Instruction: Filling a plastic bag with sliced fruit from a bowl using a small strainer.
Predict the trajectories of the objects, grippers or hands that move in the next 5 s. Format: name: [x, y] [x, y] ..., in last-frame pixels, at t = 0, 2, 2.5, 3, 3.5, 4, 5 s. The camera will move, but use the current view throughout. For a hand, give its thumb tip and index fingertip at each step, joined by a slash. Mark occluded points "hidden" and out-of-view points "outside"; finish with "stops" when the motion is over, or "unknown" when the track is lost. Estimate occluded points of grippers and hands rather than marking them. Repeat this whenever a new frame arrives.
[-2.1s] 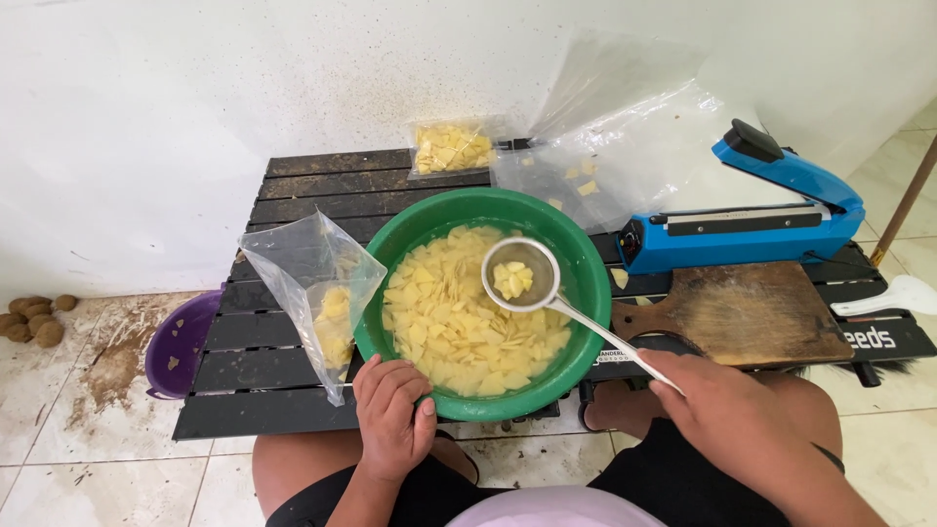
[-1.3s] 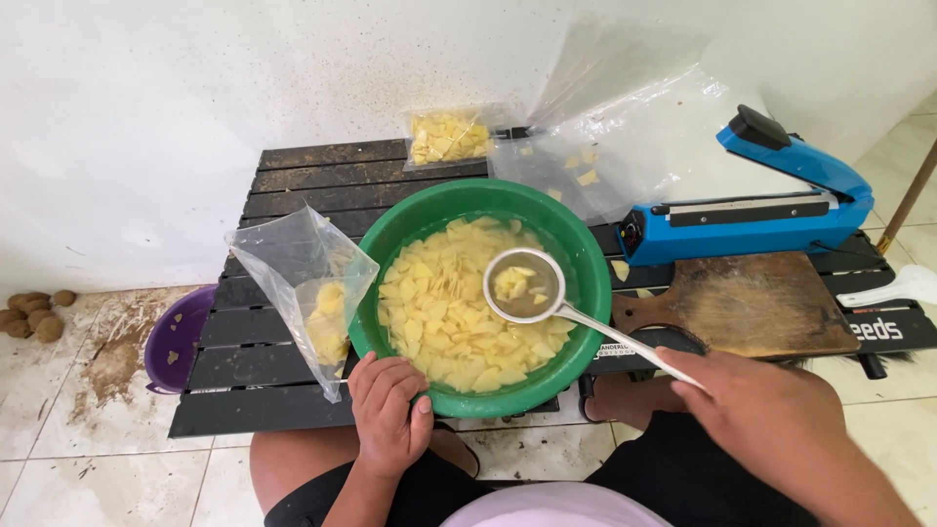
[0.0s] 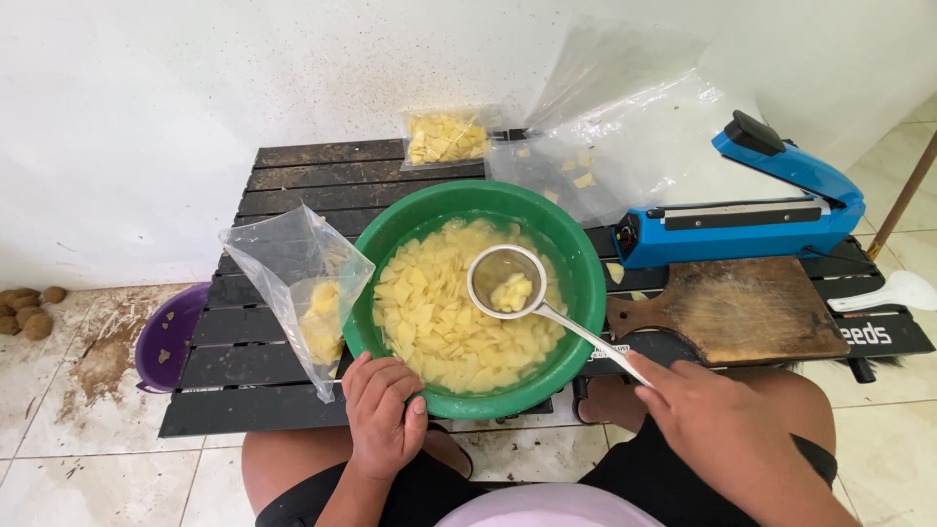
small metal strainer: [531, 299] [512, 278] [513, 278] [513, 277] [513, 277] [509, 282] [526, 273]
right hand: [648, 396]/[635, 354] [605, 386]/[609, 357] [606, 386]/[609, 357] [605, 386]/[609, 355] [605, 385]/[609, 354] [609, 383]/[609, 352] [616, 378]/[615, 341]

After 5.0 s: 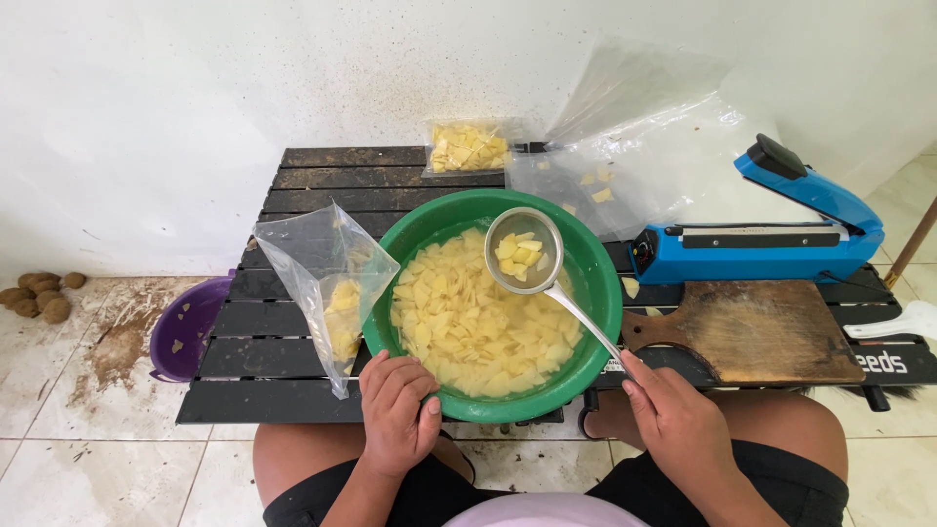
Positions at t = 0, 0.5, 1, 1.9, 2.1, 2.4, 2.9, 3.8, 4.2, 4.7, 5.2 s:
small metal strainer: [543, 278] [544, 279] [545, 283] [553, 283] [552, 284] [553, 285] [552, 288] [552, 287] [548, 284] [549, 259] [379, 214]
right hand: [630, 386]/[630, 350] [633, 389]/[630, 356] [634, 391]/[632, 356] [640, 393]/[640, 358] [644, 393]/[650, 354] [642, 392]/[640, 358] [646, 394]/[645, 359] [646, 389]/[648, 351] [639, 392]/[635, 358] [646, 384]/[643, 346] [524, 332]/[506, 295]

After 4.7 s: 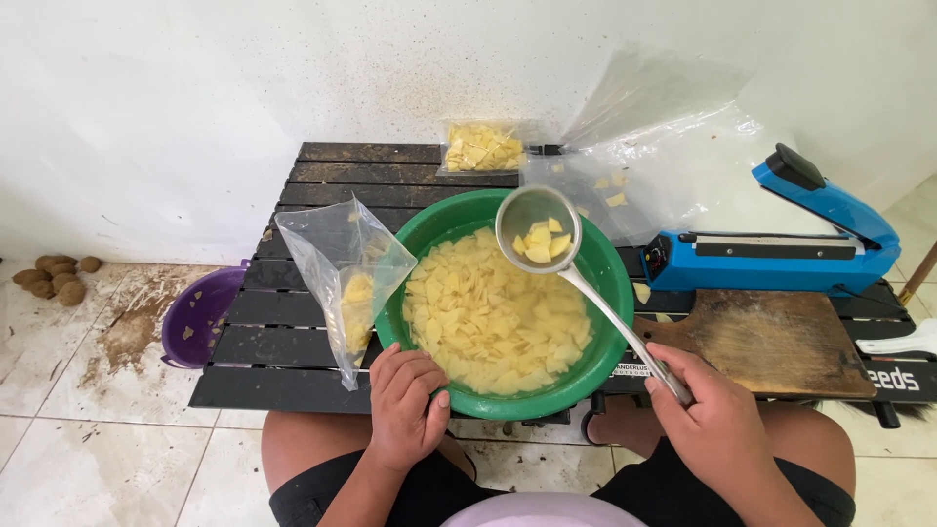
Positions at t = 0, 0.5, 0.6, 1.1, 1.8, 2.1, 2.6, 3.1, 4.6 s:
small metal strainer: [559, 261] [396, 210] [377, 220] [363, 230] [363, 224] [374, 211] [497, 268] [541, 287] [547, 306]
right hand: [654, 388]/[652, 350] [535, 331]/[519, 294] [524, 334]/[501, 293] [528, 354]/[498, 308] [542, 345]/[513, 302] [552, 338]/[530, 300] [613, 364]/[598, 321] [650, 361]/[634, 330] [671, 384]/[658, 354]

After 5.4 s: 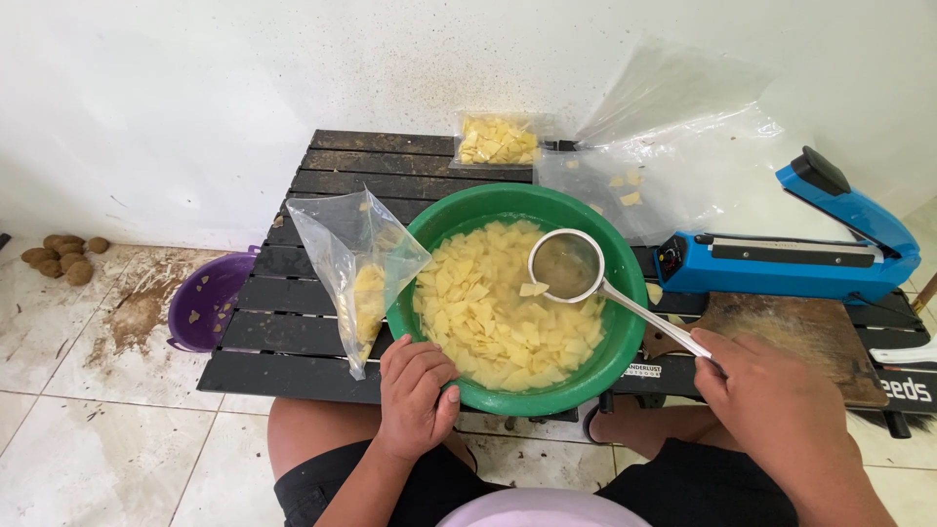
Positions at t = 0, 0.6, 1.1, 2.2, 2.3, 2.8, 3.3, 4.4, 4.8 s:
small metal strainer: [590, 283] [557, 279] [555, 281] [550, 298] [555, 300] [557, 288] [570, 287] [567, 295] [560, 299]
right hand: [709, 370]/[705, 336] [663, 368]/[650, 337] [661, 365]/[648, 336] [660, 402]/[646, 364] [666, 409]/[651, 370] [639, 395]/[629, 353] [651, 391]/[641, 345] [664, 383]/[646, 341] [664, 390]/[638, 343]

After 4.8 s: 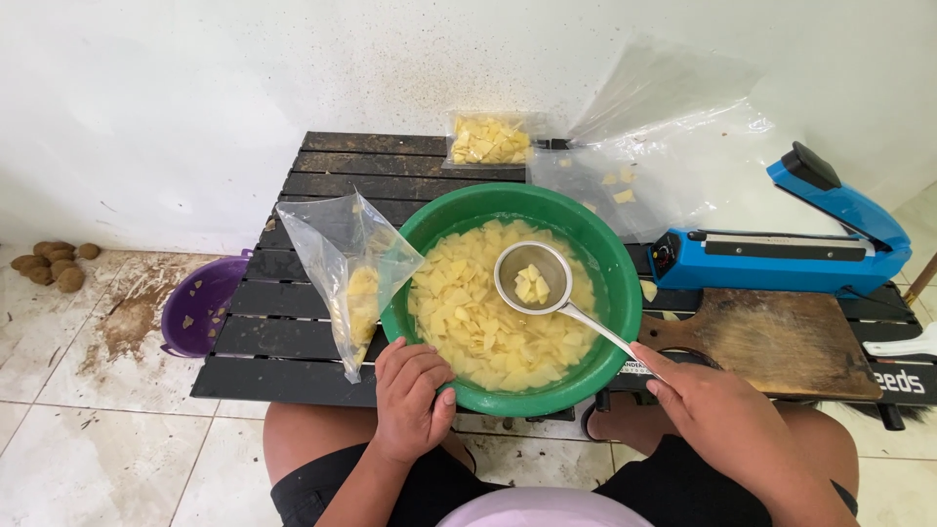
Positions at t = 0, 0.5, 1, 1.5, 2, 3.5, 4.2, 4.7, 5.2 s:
small metal strainer: [555, 299] [559, 281] [562, 273] [561, 274] [562, 275] [554, 286] [565, 263] stops
right hand: [659, 388]/[633, 342] [644, 392]/[634, 342] [639, 389]/[631, 337] [639, 389]/[630, 338] [638, 388]/[631, 337] [646, 383]/[631, 334] [632, 381]/[631, 329] stops

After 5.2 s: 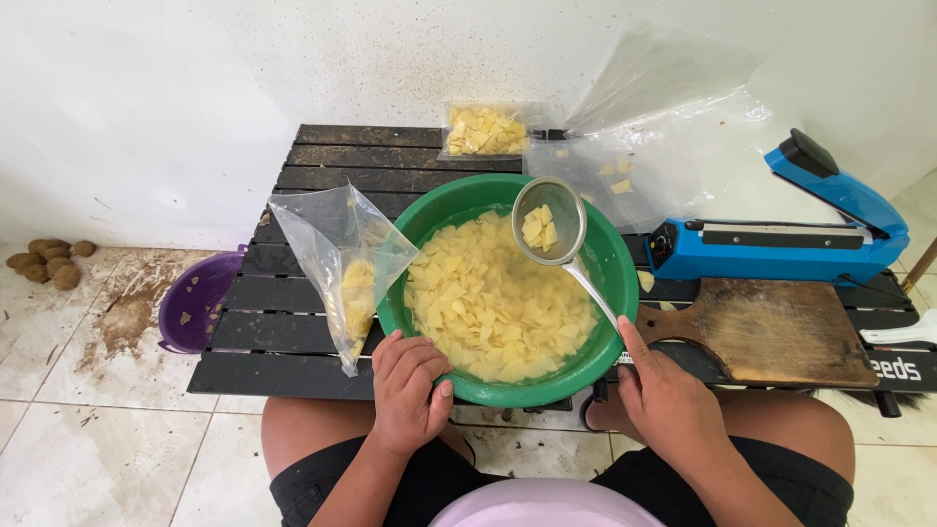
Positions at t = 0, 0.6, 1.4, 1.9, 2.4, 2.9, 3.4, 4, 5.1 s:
small metal strainer: [564, 253] [550, 275] [558, 247] [560, 246] [558, 248] [553, 252] [549, 264] [541, 266] [565, 247]

